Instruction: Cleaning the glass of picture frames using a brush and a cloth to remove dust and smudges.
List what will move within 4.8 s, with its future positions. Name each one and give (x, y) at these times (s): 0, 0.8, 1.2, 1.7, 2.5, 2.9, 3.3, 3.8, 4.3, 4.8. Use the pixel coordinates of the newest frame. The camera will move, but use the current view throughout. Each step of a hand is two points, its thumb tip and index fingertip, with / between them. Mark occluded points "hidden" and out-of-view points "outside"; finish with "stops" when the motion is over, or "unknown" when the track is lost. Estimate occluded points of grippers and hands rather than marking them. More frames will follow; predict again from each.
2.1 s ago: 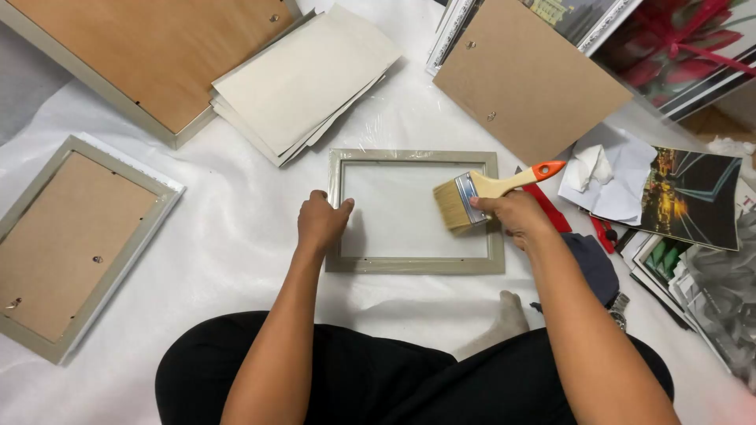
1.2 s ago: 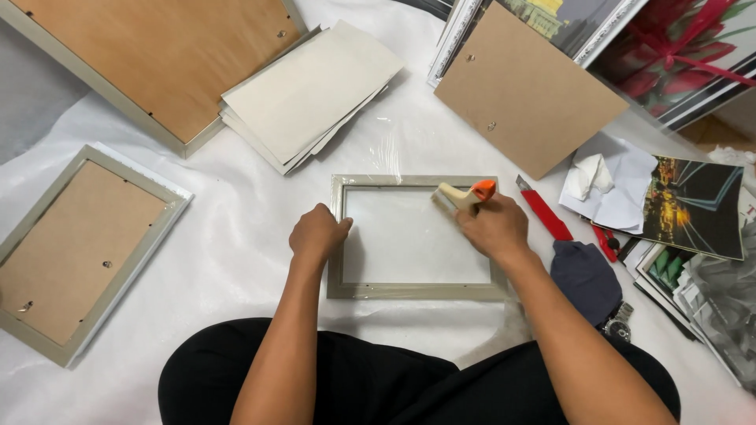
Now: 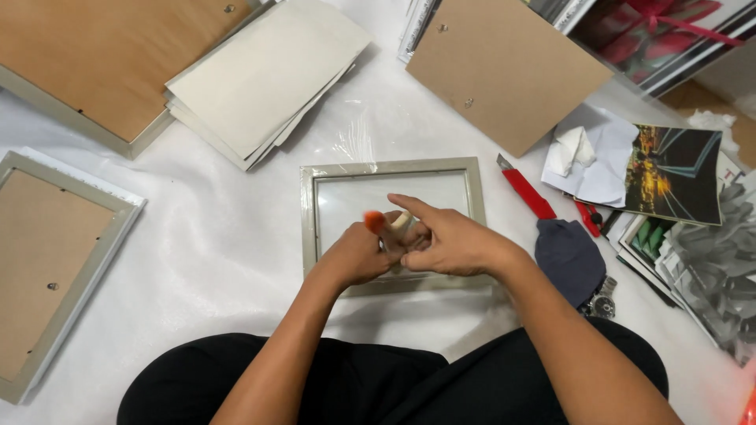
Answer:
paintbrush with orange-tipped wooden handle: (391, 231) (387, 236) (405, 248) (344, 238) (339, 185) (443, 212) (393, 195) (385, 192) (341, 203) (455, 220)
small gray picture frame with glass, no backing: (395, 224) (414, 228) (417, 230) stops
left hand: (405, 257)/(398, 218) (404, 249)/(396, 223) (423, 254)/(405, 231) (356, 254)/(340, 246) (347, 200)/(331, 198) (463, 205)/(437, 197) (413, 199)/(395, 208) (410, 195)/(384, 192) (357, 208)/(339, 206) (483, 221)/(463, 232)
right hand: (409, 261)/(398, 199) (476, 181)/(463, 167) (464, 191)/(453, 179) (476, 188)/(465, 176) (478, 185)/(467, 173) (556, 154)/(547, 140) (547, 157)/(534, 146) (539, 160)/(528, 150) (531, 163)/(519, 155) (524, 169)/(509, 159)

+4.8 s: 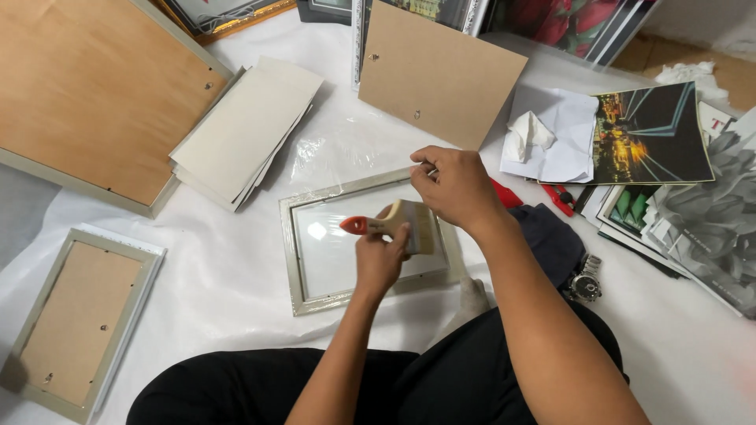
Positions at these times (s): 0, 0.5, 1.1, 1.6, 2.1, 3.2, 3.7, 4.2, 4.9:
paintbrush with orange-tipped wooden handle: (391, 226) (300, 245) (396, 252) (305, 257) (361, 238) (295, 224) (381, 199) (281, 231) (359, 202)
left hand: (413, 222)/(404, 235) (310, 249)/(309, 261) (410, 251)/(393, 242) (323, 259)/(308, 243) (376, 237)/(360, 233) (300, 232)/(295, 235) (396, 197)/(383, 203) (295, 233)/(286, 241) (372, 202)/(358, 212)
right hand: (421, 170)/(414, 163) (419, 169)/(414, 162) (421, 171)/(416, 164) (418, 168)/(413, 161) (408, 179)/(407, 171) (409, 194)/(412, 178) (417, 181)/(409, 172) (413, 179)/(408, 170) (423, 188)/(414, 177)

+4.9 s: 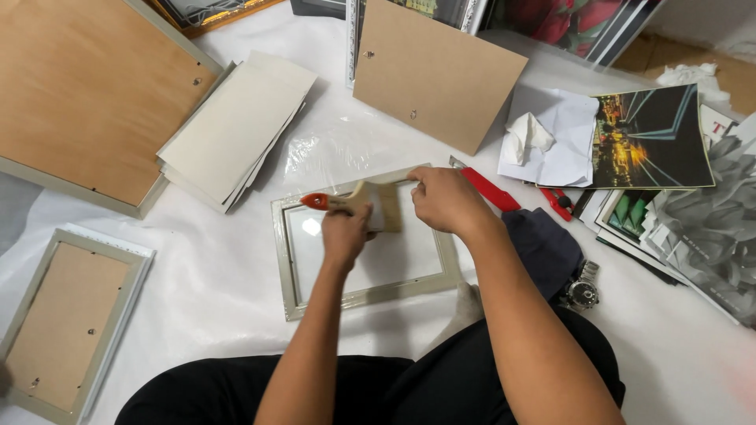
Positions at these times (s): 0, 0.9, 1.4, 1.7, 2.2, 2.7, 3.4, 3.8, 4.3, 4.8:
paintbrush with orange-tipped wooden handle: (357, 205) (312, 267) (383, 260) (387, 257) (390, 209) (335, 263) (268, 215) (380, 214) (266, 227) (284, 251)
left hand: (370, 206)/(356, 215) (332, 272)/(322, 278) (400, 262)/(388, 252) (403, 260)/(394, 270) (418, 202)/(407, 221) (334, 275)/(335, 256) (281, 222)/(273, 234) (390, 210)/(386, 221) (281, 229)/(277, 244) (295, 256)/(286, 244)
right hand: (422, 194)/(413, 182) (417, 196)/(409, 182) (413, 198)/(409, 181) (410, 192)/(406, 177) (408, 195)/(405, 179) (413, 199)/(410, 183) (407, 196)/(407, 181) (421, 173)/(416, 161) (415, 175)/(409, 167) (416, 183)/(412, 171)

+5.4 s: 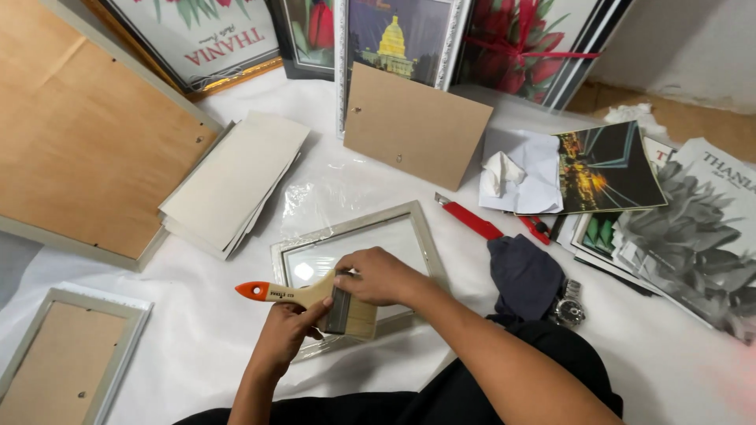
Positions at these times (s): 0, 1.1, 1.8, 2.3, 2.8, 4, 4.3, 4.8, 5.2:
paintbrush with orange-tipped wooden handle: (312, 301) (435, 231) (458, 249) stops
left hand: (327, 302)/(328, 320) (307, 291)/(280, 272) (302, 297)/(275, 282) (298, 297)/(270, 286) (300, 304)/(273, 291) (310, 298)/(272, 271) (318, 299)/(277, 272) stops
right hand: (341, 281)/(342, 275) (449, 225)/(451, 222) (418, 253)/(425, 231) (409, 264)/(414, 239) (399, 270)/(404, 246) (384, 261)/(397, 223) (455, 202)/(462, 182) (522, 244)/(516, 239) (538, 218)/(528, 206)

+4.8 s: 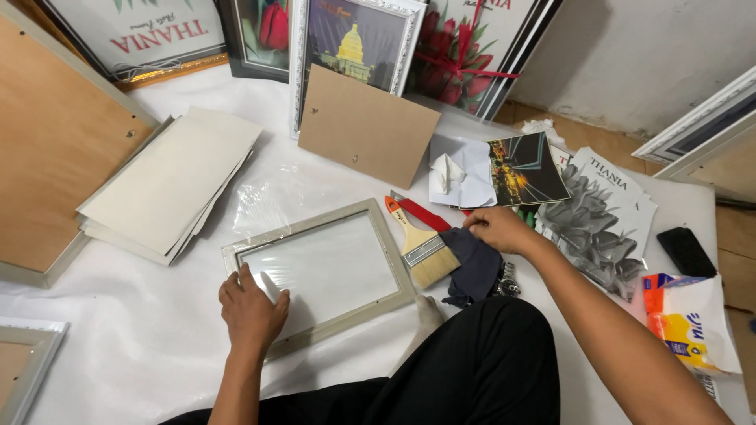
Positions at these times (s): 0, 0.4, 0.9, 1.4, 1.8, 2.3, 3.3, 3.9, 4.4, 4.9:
white tissue cloth: (446, 172) (446, 172) (446, 172) (319, 247) (312, 260) (312, 257) (317, 286) (316, 282) (307, 263) (306, 279)
left hand: (285, 293)/(240, 269) (286, 296)/(243, 271) (287, 293)/(243, 270) (313, 285)/(273, 245) (325, 288)/(293, 252) (300, 284)/(318, 276) (291, 289)/(302, 277) (305, 279)/(290, 260) (293, 270)/(290, 272) (287, 277)/(293, 271)
right hand: (475, 231)/(469, 228) (487, 209)/(477, 199) (443, 191)/(446, 182) (345, 240)/(339, 211) (325, 245)/(321, 232) (317, 244)/(321, 234) (342, 264)/(316, 268) (342, 258)/(316, 267) (324, 263)/(321, 256) (319, 269)/(309, 266)

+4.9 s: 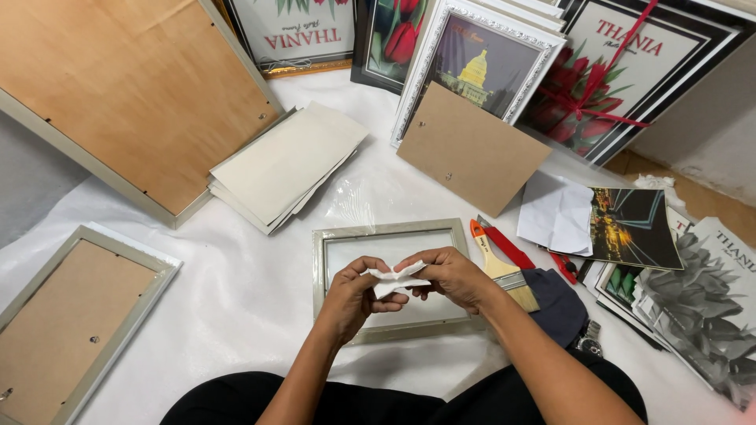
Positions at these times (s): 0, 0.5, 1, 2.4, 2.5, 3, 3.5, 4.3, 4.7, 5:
white tissue cloth: (398, 280) (403, 270) (395, 268) (401, 288) (394, 287) (397, 289) (404, 299) (319, 258) (327, 289) (324, 335)
left hand: (379, 273)/(385, 269) (387, 269)/(388, 274) (392, 272)/(389, 276) (393, 287)/(386, 275) (388, 286)/(381, 277) (384, 289)/(365, 280) (309, 309)/(292, 257) (311, 290)/(308, 258) (304, 295)/(304, 258) (306, 297)/(304, 256)
right hand: (409, 274)/(399, 269) (425, 267)/(410, 264) (408, 261)/(409, 248) (406, 281)/(401, 271) (406, 282)/(403, 264) (411, 294)/(404, 293) (411, 313)/(411, 305) (327, 266)/(325, 266) (335, 293)/(334, 295) (330, 343)/(327, 338)

